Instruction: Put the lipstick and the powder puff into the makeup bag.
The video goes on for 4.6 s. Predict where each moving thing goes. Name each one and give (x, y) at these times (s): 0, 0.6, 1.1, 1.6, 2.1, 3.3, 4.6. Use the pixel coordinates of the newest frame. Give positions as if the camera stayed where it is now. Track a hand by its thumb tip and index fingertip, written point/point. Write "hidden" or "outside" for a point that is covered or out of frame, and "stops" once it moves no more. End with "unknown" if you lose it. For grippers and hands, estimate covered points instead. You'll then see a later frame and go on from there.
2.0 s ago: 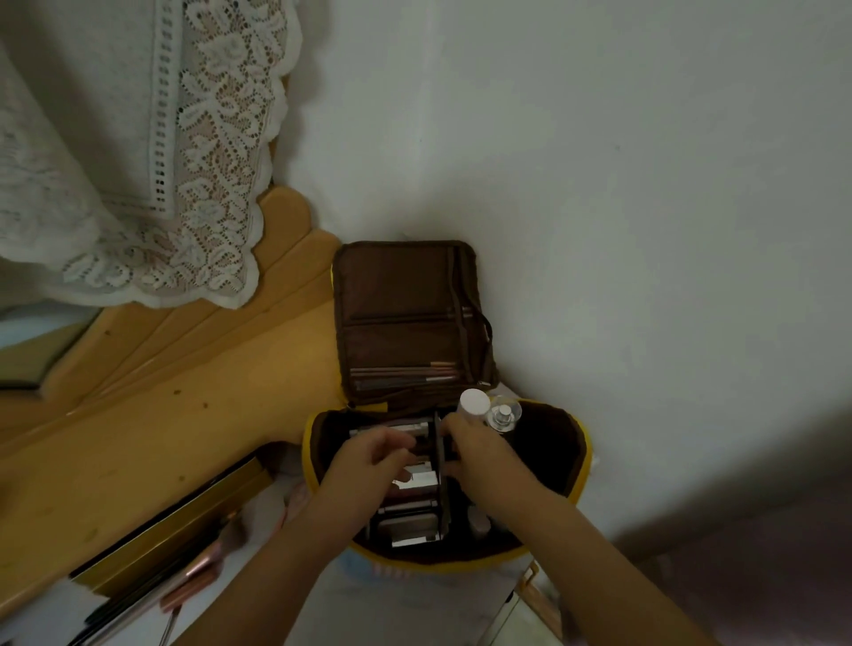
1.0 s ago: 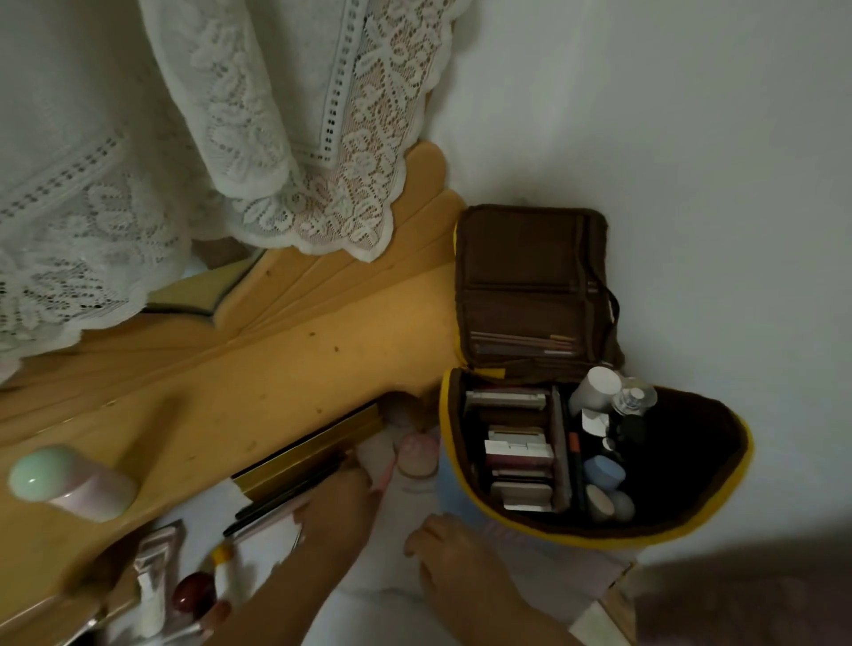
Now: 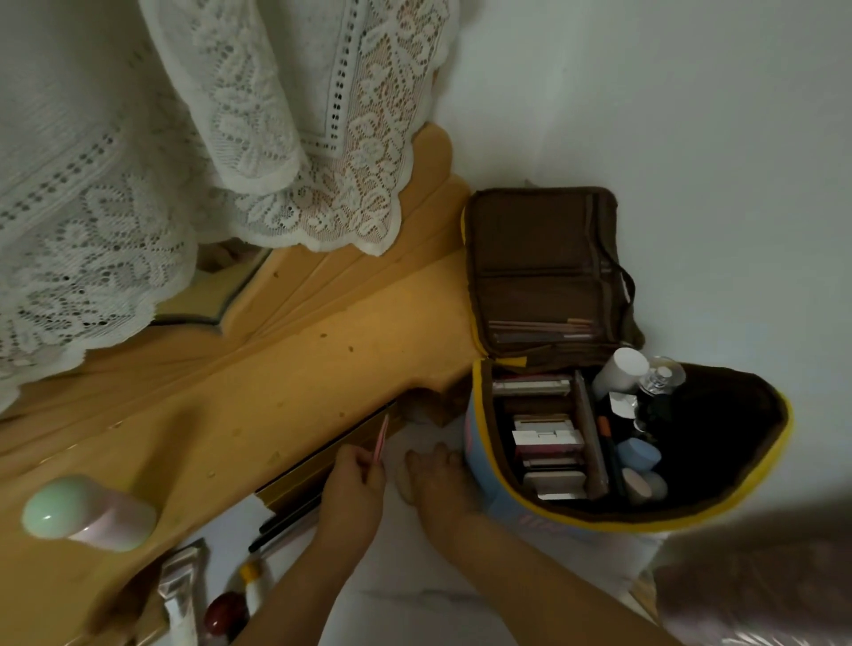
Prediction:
round pink powder puff: (405, 480) (458, 467) (568, 411) (569, 500) (559, 476) hidden hidden
pink tweezers: (381, 440) (412, 425) (459, 378) (467, 383) (484, 386) (537, 423) hidden
left hand: (376, 458)/(379, 463) (445, 445)/(453, 461) (481, 407)/(474, 402) (494, 402)/(490, 393) (505, 402)/(494, 389) (544, 439)/(571, 443) (510, 421)/(545, 426)
right hand: (418, 544)/(417, 507) (446, 482)/(455, 442) (580, 395)/(584, 376) (568, 477)/(544, 460) (584, 456)/(555, 425) (579, 535)/(586, 524) (630, 440)/(623, 419)

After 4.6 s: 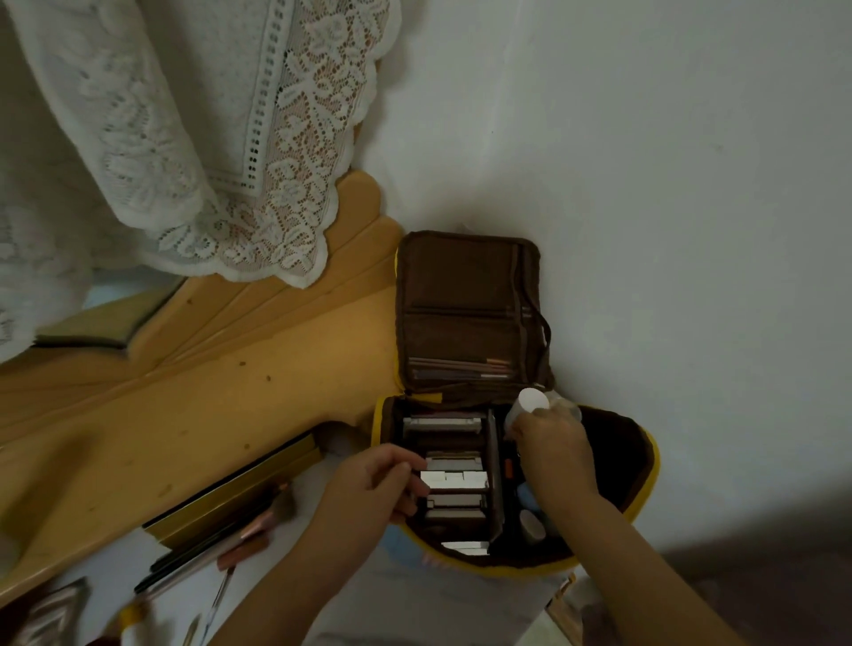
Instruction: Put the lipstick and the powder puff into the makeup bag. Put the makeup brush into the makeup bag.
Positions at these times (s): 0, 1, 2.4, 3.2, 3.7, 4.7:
pink makeup brush: (226, 543) (226, 543) (259, 530) (335, 441) (471, 369) (485, 330)
pair of black eyebrow pencils: (197, 546) (197, 546) (156, 584) (337, 498) (516, 389) (543, 313)
black makeup pen with orange cap: (509, 480) (478, 446) (456, 456) stops
left hand: (402, 459)/(431, 466) (323, 489)/(349, 490) (248, 543)/(249, 533) (386, 462)/(398, 442) (488, 385)/(493, 380) (496, 340)/(497, 338)
right hand: (531, 479)/(522, 459) (466, 445)/(470, 437) (348, 561)/(329, 557) (367, 425)/(344, 426) (546, 345)/(556, 334) (556, 289)/(575, 273)

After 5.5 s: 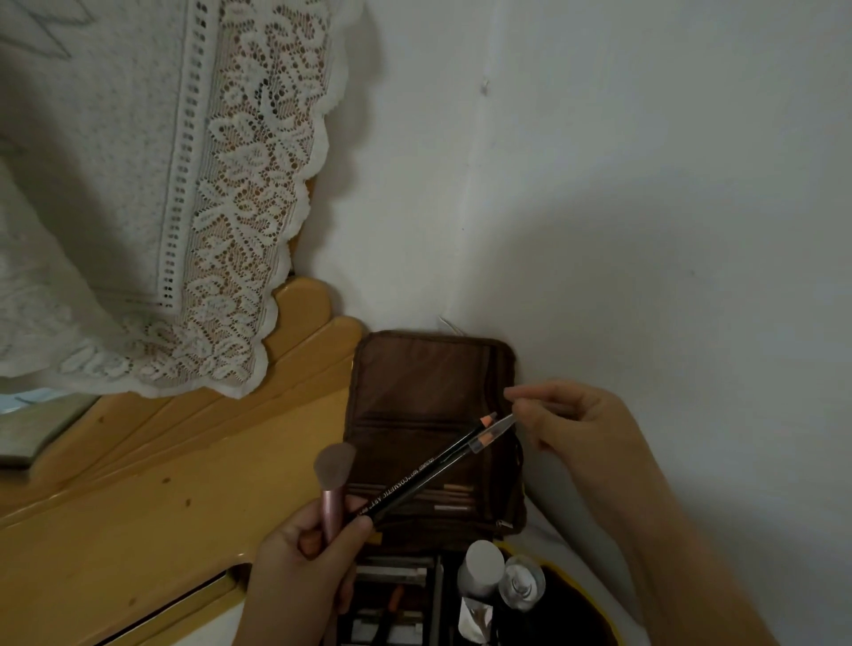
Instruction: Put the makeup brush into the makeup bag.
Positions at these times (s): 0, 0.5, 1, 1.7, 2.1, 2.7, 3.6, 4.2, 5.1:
pink makeup brush: (332, 512) (316, 525) (321, 501) (401, 422) (444, 408) (481, 387) (445, 365) (485, 372) (448, 448)
pair of black eyebrow pencils: (426, 473) (416, 491) (418, 492) (571, 406) (559, 403) (567, 398) (464, 378) (438, 393) (389, 422)
coral lipstick tube: (310, 543) (291, 553) (297, 525) (387, 434) hidden hidden (426, 372) (445, 389) hidden
left hand: (363, 523)/(368, 511) (348, 535)/(352, 521) (358, 501)/(358, 509) (424, 429)/(428, 423) (455, 420)/(453, 422) (475, 396)/(465, 393) (459, 378)/(452, 388) (468, 402)/(463, 403) (464, 383)/(461, 392)
right hand: (508, 400)/(503, 404) (495, 433)/(493, 424) (481, 448)/(477, 454) (636, 399)/(638, 400) (600, 400)/(600, 400) (599, 412)/(609, 394) (463, 381)/(448, 367) (508, 351)/(515, 345) (491, 447)/(479, 440)

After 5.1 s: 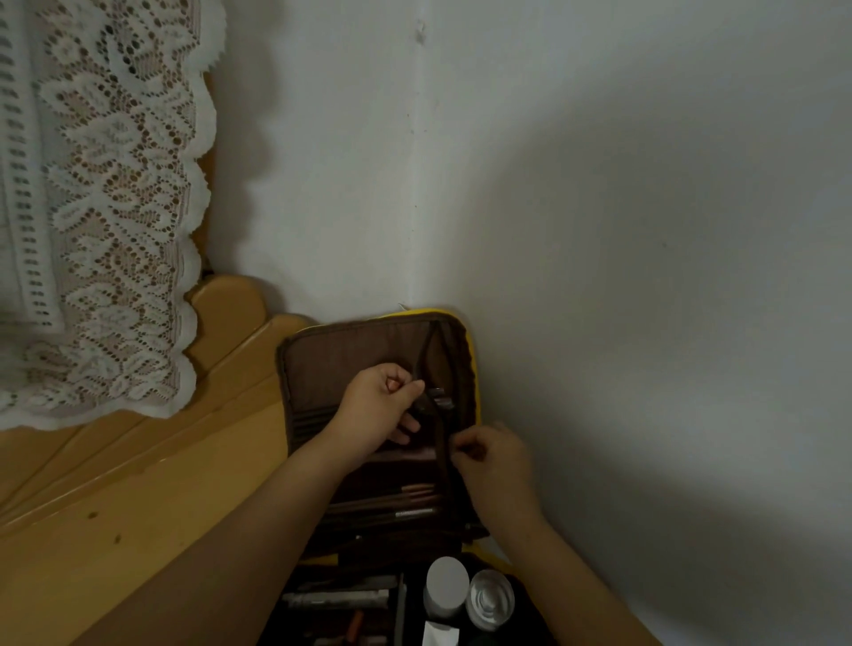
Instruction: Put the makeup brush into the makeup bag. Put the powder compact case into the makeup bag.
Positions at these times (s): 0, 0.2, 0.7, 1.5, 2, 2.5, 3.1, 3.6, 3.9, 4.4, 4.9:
pink makeup brush: (406, 456) (352, 470) stops
left hand: (420, 381)/(417, 393) (410, 381)/(409, 396) (358, 446)/(409, 468) outside/(205, 612) outside outside unknown
right hand: (455, 449)/(442, 442) (443, 452)/(426, 436) (350, 509)/(351, 505) outside outside outside unknown

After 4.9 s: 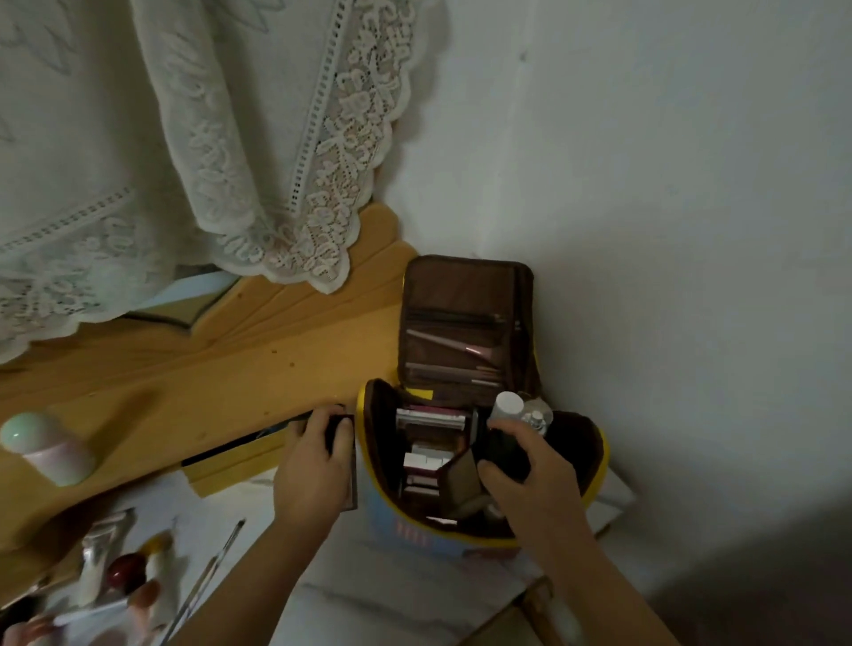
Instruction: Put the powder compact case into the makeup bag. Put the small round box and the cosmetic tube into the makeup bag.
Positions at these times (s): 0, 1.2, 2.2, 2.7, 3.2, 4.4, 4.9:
square foundation bottle with black cap: (342, 462) (339, 411) (405, 423) (404, 441) hidden hidden hidden
frosted foundation bottle with black cap: (482, 470) (399, 430) hidden hidden hidden hidden hidden
left hand: (345, 417)/(346, 408) (343, 387)/(347, 366) (365, 397)/(367, 401) (363, 401)/(371, 403) (362, 399)/(369, 398) outside outside
right hand: (479, 458)/(480, 419) (396, 431)/(398, 420) (401, 426)/(405, 407) (397, 460)/(391, 425) (393, 470)/(390, 433) outside outside

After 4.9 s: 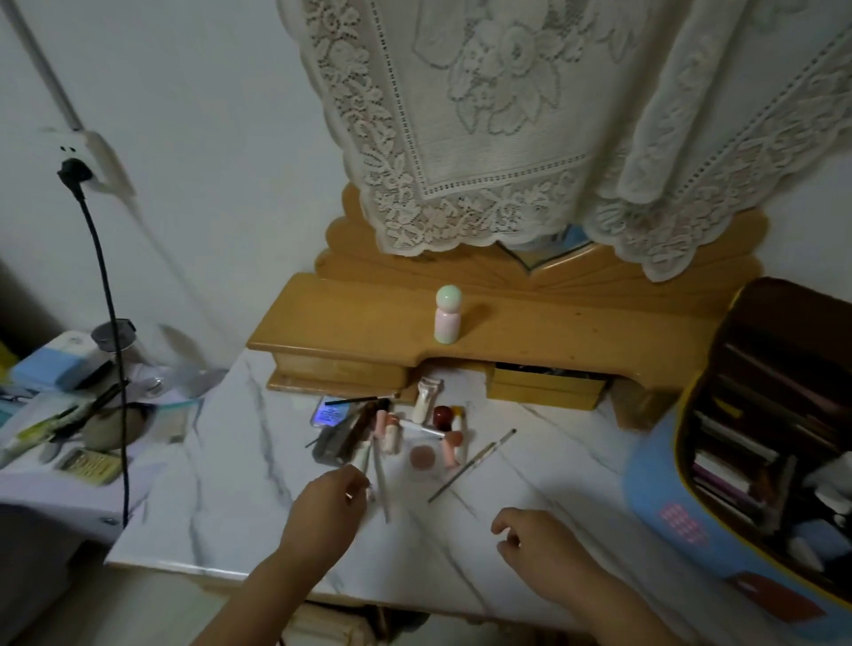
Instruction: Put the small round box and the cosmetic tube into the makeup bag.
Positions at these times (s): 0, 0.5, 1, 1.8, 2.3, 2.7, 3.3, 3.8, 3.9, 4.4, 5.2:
small black-capped cosmetic bottle: (351, 513) (335, 493) (319, 424) (376, 424) (551, 458) (699, 474) (697, 420) (731, 400) (748, 400) outside (735, 425)
clear blush compact case: (422, 457) (422, 457) (414, 455) (439, 429) (590, 482) (782, 488) (740, 496) stops
left hand: (362, 484)/(369, 477) (349, 493)/(351, 481) (328, 417)/(325, 408) (394, 411)/(407, 424) (578, 479)/(573, 483) (709, 461)/(718, 478) (684, 409)/(707, 422) (706, 411)/(724, 380) (723, 412)/(734, 381) (758, 449)/(754, 444) (720, 477)/(713, 445)
right hand: (496, 533)/(485, 522) (438, 499)/(430, 491) (415, 476)/(407, 461) (413, 443)/(439, 395) (611, 470)/(607, 464) (815, 499)/(810, 499) (785, 493)/(753, 460) (745, 519)/(755, 492) (766, 465)/(764, 458) outside (721, 429)/(714, 424)

